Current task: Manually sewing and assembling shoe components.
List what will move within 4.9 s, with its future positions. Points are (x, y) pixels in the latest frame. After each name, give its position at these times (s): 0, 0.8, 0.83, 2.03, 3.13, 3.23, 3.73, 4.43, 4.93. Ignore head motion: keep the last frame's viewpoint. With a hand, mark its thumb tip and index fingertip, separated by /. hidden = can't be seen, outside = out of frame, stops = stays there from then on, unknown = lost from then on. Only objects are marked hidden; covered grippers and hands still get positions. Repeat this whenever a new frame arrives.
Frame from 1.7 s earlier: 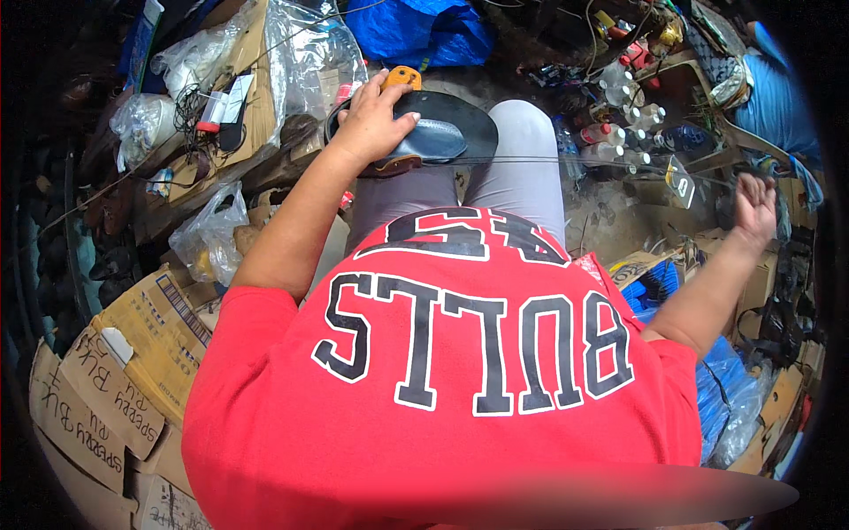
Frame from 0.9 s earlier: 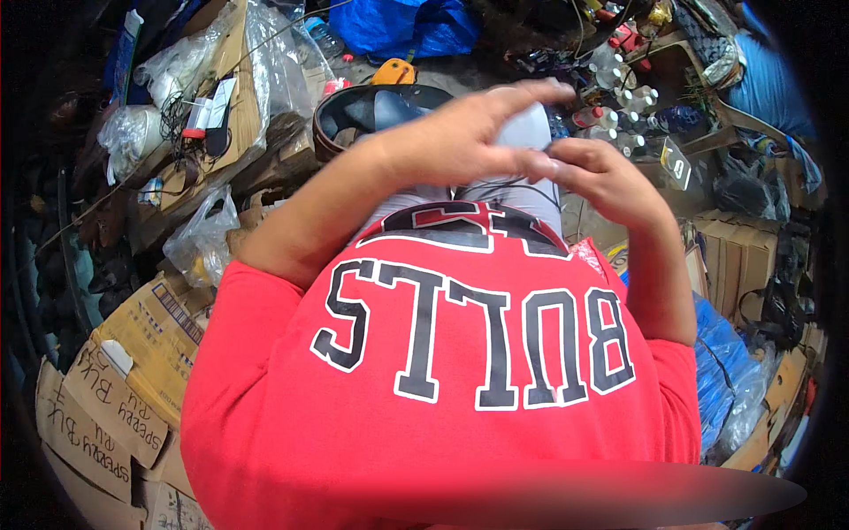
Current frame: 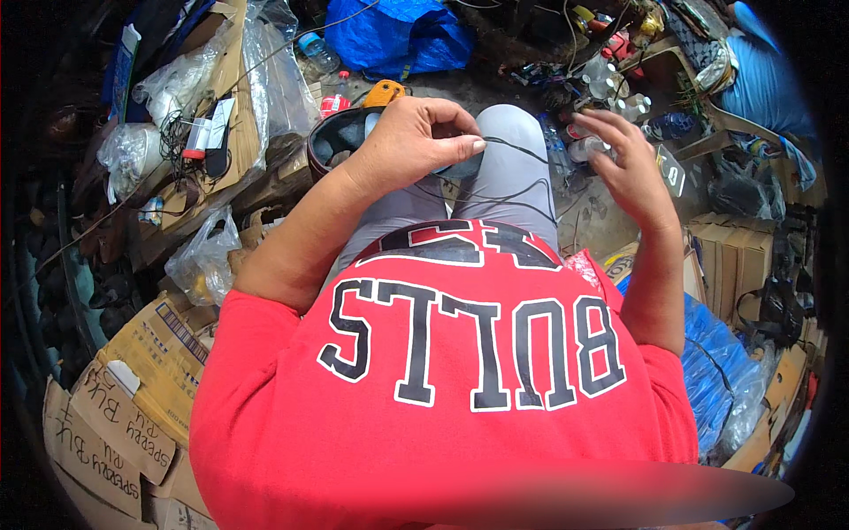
brown leather shoe with dark blue vamp: (371, 138) (371, 138) (371, 138) (371, 138) (371, 138) (371, 138) (371, 138) (371, 138) (395, 132)
long black sewing thread: (517, 172) (510, 164) (509, 163) (519, 157) (524, 157) (524, 157) (521, 160) (518, 185) (504, 183)
left hand: (481, 148)/(479, 140) (476, 112)/(474, 88) (474, 111)/(472, 88) (467, 91)/(475, 82) (447, 71)/(453, 66) (458, 72)/(461, 72) (509, 105)/(517, 77) (392, 172)/(410, 138) (377, 171)/(388, 170)
right hand: (589, 148)/(585, 127) (499, 118)/(498, 114) (502, 114)/(500, 110) (515, 105)/(511, 103) (542, 101)/(536, 104) (540, 103)/(534, 104) (526, 105)/(521, 108) (580, 138)/(576, 145) (568, 138)/(562, 120)

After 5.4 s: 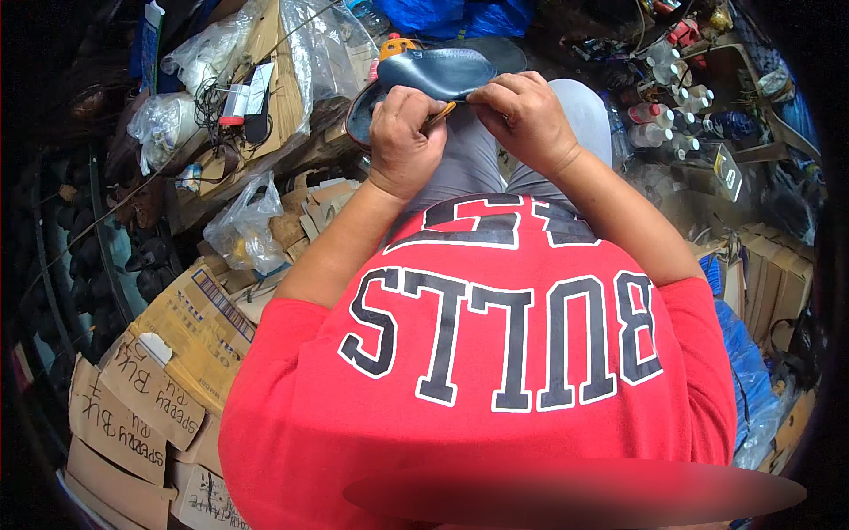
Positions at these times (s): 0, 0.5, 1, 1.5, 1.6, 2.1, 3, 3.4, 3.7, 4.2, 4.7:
brown leather shoe with dark blue vamp: (435, 79) (423, 89) (429, 84) (434, 84) (434, 85) (431, 77) (425, 91) (432, 112) stops
long black sewing thread: (467, 106) (463, 138) (478, 135) (579, 130) (572, 127) (553, 115) stops
dark-handled stitching awl: hidden hidden hidden hidden hidden hidden (611, 65) (548, 79) (480, 126) stops
left hand: (439, 119)/(440, 113) (448, 143)/(438, 121) (436, 143)/(430, 111) (431, 103)/(426, 95) (426, 91)/(422, 87) (430, 112)/(425, 99) (422, 125)/(434, 107) (423, 168)/(437, 152) stops
right hand: (479, 112)/(479, 100) (467, 145)/(462, 137) (502, 145)/(499, 140) (620, 140)/(618, 139) (621, 104)/(617, 103) (604, 24)/(618, 30) (624, 76)/(611, 71) (555, 77)/(541, 79) (486, 131)/(478, 125) (481, 132)/(472, 127) (476, 132)/(467, 129)

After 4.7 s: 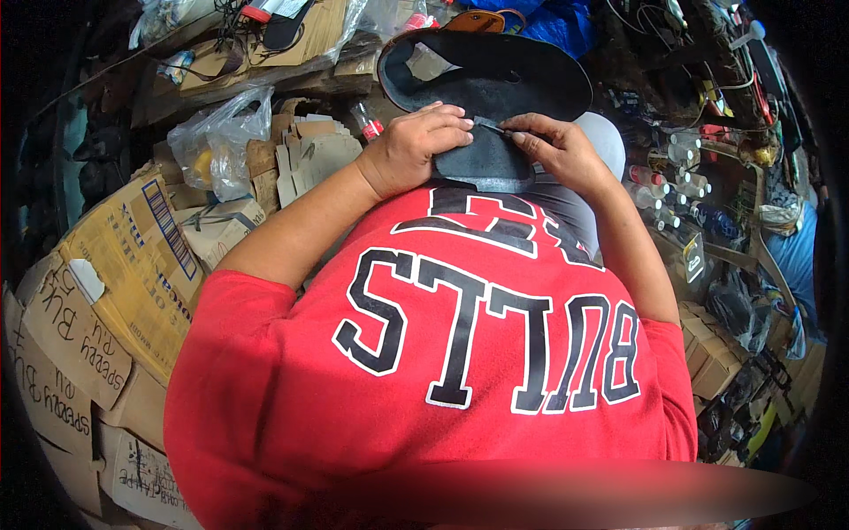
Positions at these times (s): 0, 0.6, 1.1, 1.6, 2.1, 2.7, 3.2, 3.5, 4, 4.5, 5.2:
left hand: (444, 147)/(467, 136) (446, 146)/(470, 137) (450, 146)/(474, 137) (449, 146)/(473, 137) (448, 149)/(469, 137) (459, 141)/(485, 119) (482, 145)/(498, 111) stops
right hand: (516, 138)/(505, 129) (523, 142)/(508, 134) (521, 142)/(509, 130) (521, 141)/(510, 129) (509, 142)/(499, 132) (515, 149)/(513, 134) (519, 138)/(526, 135) (516, 136)/(519, 128) stops

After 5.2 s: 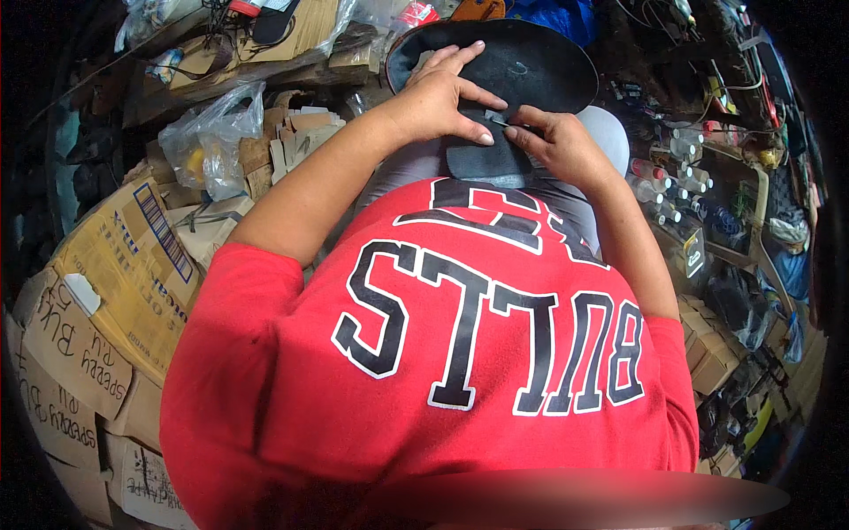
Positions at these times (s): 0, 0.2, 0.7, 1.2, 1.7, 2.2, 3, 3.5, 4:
long black sewing thread: hidden hidden (604, 171) (583, 158) (590, 152) (578, 146) (592, 139) (587, 197) (575, 147)
dark-handled stitching awl: (519, 128) (518, 128) (518, 127) (627, 107) (800, 371) (703, 315) (546, 119) (789, 281) (675, 268)

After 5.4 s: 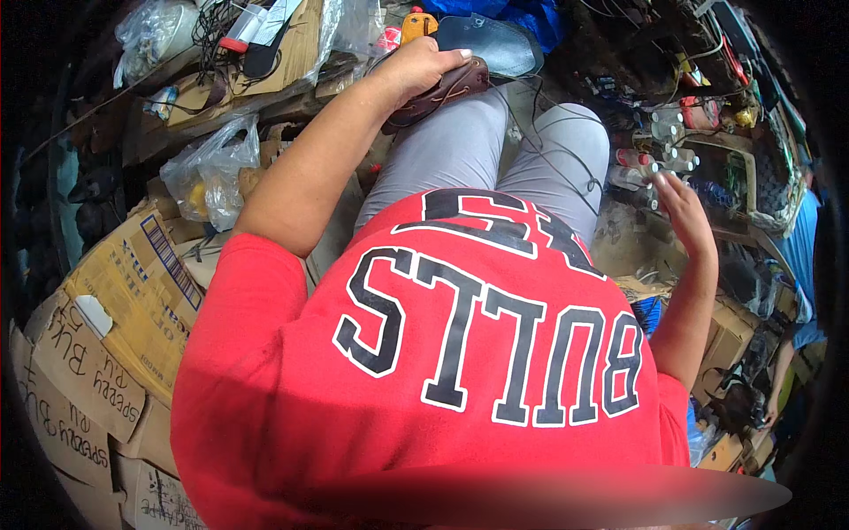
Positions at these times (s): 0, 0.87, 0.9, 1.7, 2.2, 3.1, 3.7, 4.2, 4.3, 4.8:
dark-handled stitching awl: hidden (628, 161) (642, 170) (651, 256) (650, 293) (671, 273) (545, 88) (508, 79) stops
left hand: (468, 57)/(452, 74) (462, 60)/(455, 71) (462, 61)/(453, 72) (461, 52)/(460, 65) (483, 54)/(474, 55) (477, 72)/(473, 65) (480, 64)/(475, 68) (479, 68)/(470, 73) (482, 69)/(468, 75) (483, 70)/(475, 75)
right hand: (655, 183)/(651, 181) (610, 137)/(587, 101) (626, 149)/(605, 111) (638, 242)/(642, 241) (642, 266)/(640, 235) (674, 252)/(664, 215) (540, 84)/(532, 78) (502, 82)/(511, 80) stops

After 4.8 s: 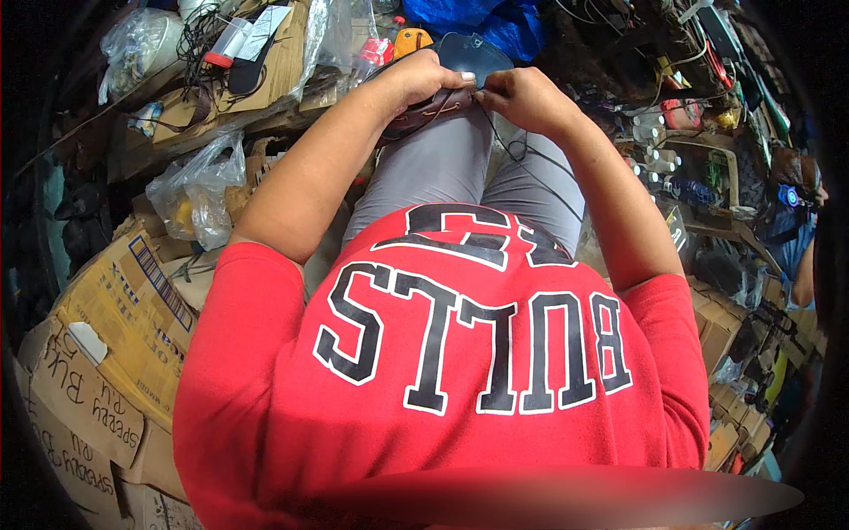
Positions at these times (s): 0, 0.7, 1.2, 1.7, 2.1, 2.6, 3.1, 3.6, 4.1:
brown leather shoe with dark blue vamp: (448, 82) (463, 84) (456, 84) (453, 84) (457, 78) (477, 77) (462, 76) (456, 63) (478, 57)
dark-handled stitching awl: (491, 91) (500, 110) (519, 117) (508, 111) (491, 102) (501, 113) (504, 97) (518, 109) (499, 63)
left hand: (467, 82)/(459, 87) (485, 90)/(466, 89) (465, 79)/(457, 85) (465, 80)/(456, 86) (476, 73)/(452, 72) (483, 83)/(460, 78) (482, 64)/(467, 74) (470, 74)/(444, 9) (481, 78)/(461, 58)
right hand: (482, 98)/(493, 96) (490, 110)/(501, 108) (511, 127)/(507, 113) (498, 110)/(509, 111) (484, 104)/(495, 103) (494, 117)/(499, 112) (502, 95)/(502, 97) (510, 70)/(496, 81) (499, 66)/(502, 57)

